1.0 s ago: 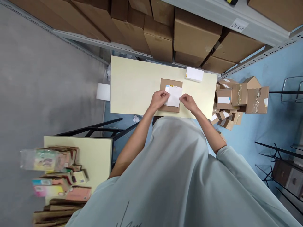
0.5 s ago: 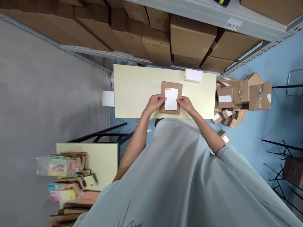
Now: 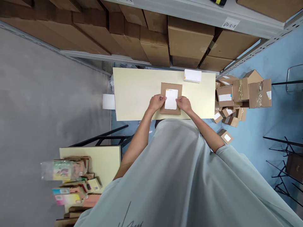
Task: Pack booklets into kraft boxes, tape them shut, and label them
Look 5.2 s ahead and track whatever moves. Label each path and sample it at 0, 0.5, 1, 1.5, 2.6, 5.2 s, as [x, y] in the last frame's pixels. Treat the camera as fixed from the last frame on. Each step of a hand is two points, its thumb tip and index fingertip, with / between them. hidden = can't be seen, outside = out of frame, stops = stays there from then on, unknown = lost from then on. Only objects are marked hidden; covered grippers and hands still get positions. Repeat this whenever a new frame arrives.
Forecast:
taped kraft box: [171, 98] [171, 98] [171, 98] [170, 99] [170, 97] [162, 94]
white shipping label with yellow mark: [171, 99] [171, 99] [172, 99] [172, 99] [171, 98] [164, 95]
right hand: [177, 100]/[176, 102] [177, 100]/[177, 102] [177, 101]/[176, 102] [176, 105]/[177, 101] [175, 109]/[176, 101] unknown

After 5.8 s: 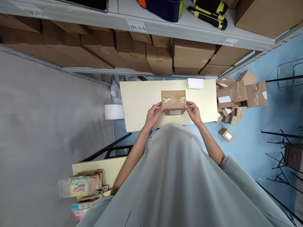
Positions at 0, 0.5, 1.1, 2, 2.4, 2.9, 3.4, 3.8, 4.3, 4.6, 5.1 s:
taped kraft box: [174, 102] [175, 107] [174, 103] [182, 105] [188, 106] [184, 103] [180, 110] [177, 106] [175, 108] [178, 106] [188, 106]
left hand: [163, 107]/[163, 102] [164, 114]/[163, 103] [170, 118]/[165, 110] [174, 114]/[172, 107] [181, 118]/[180, 110] [173, 110]/[171, 105] [172, 113]/[169, 112] [167, 112]/[164, 105] [168, 117]/[162, 108] [167, 114]/[164, 108] [182, 113]/[177, 106]
right hand: [185, 105]/[185, 102] [183, 114]/[184, 105] [180, 116]/[183, 111] [190, 109]/[191, 107] [192, 110]/[193, 105] [195, 102]/[204, 95] [190, 105]/[192, 102] [189, 107]/[189, 106] [184, 116]/[184, 115] [189, 114]/[187, 114] [199, 110]/[198, 108]

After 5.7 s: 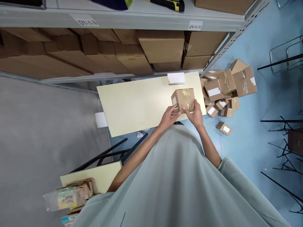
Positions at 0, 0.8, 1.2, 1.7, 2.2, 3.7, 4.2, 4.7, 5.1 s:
taped kraft box: [183, 101] [165, 108] [164, 109] [168, 109] [179, 111] [231, 115] [231, 108] stops
left hand: [180, 113]/[178, 104] [155, 115]/[153, 108] [155, 118]/[150, 110] [152, 111]/[153, 106] [168, 114]/[166, 107] [232, 114]/[230, 113] [236, 110]/[234, 108] [231, 109]/[225, 109] [217, 123]/[211, 123]
right hand: [183, 107]/[193, 99] [176, 110]/[175, 104] [172, 111]/[173, 106] [178, 116]/[181, 112] [193, 124]/[193, 118] [253, 119]/[247, 118] [248, 110]/[244, 109] [246, 111]/[243, 111] [242, 106]/[238, 107]

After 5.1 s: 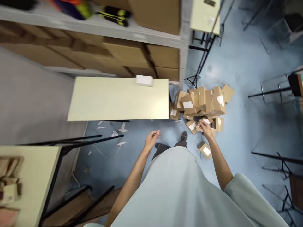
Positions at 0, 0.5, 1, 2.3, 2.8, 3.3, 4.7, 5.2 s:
yellow and pink cartoon booklet: outside outside outside outside outside hidden outside [11, 132]
left hand: [159, 132]/[159, 132] [54, 186]/[73, 183] outside outside outside unknown
right hand: [197, 121]/[198, 122] [100, 142]/[110, 136] outside/[23, 160] outside outside outside outside outside/[28, 137]

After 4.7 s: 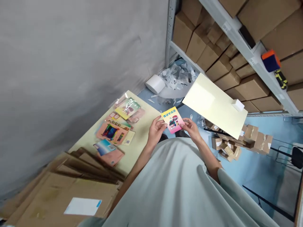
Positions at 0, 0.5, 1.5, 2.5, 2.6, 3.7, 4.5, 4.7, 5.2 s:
yellow and pink cartoon booklet: [173, 120] [219, 111] [230, 95] [243, 95] [245, 96] [242, 96] [239, 98] [238, 98] [237, 99]
left hand: [166, 124]/[162, 116] [209, 110]/[203, 105] [220, 94]/[216, 93] [239, 95]/[232, 98] [241, 95]/[233, 98] [233, 96]/[228, 97] [231, 96]/[228, 97] stops
right hand: [181, 124]/[181, 121] [218, 116]/[214, 118] [230, 100]/[225, 102] [239, 100]/[234, 98] [242, 101]/[236, 99] [246, 100]/[237, 102] [245, 102]/[236, 103] stops

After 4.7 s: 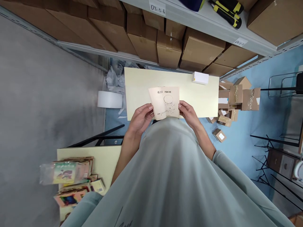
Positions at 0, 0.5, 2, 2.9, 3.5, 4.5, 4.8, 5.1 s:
yellow and pink cartoon booklet: [165, 103] [165, 105] [137, 104] [132, 79] stops
left hand: [154, 106]/[154, 107] [154, 107]/[154, 108] [133, 109]/[132, 104] [132, 92]/[125, 87] [135, 95]/[127, 90] [135, 94]/[129, 89] [132, 102]/[125, 97] [128, 105]/[130, 106]
right hand: [177, 104]/[173, 105] [176, 106]/[172, 107] [140, 108]/[142, 107] [147, 91]/[149, 90] [151, 96]/[152, 94] [152, 96]/[152, 93] [162, 103]/[166, 102] [161, 104]/[160, 105]

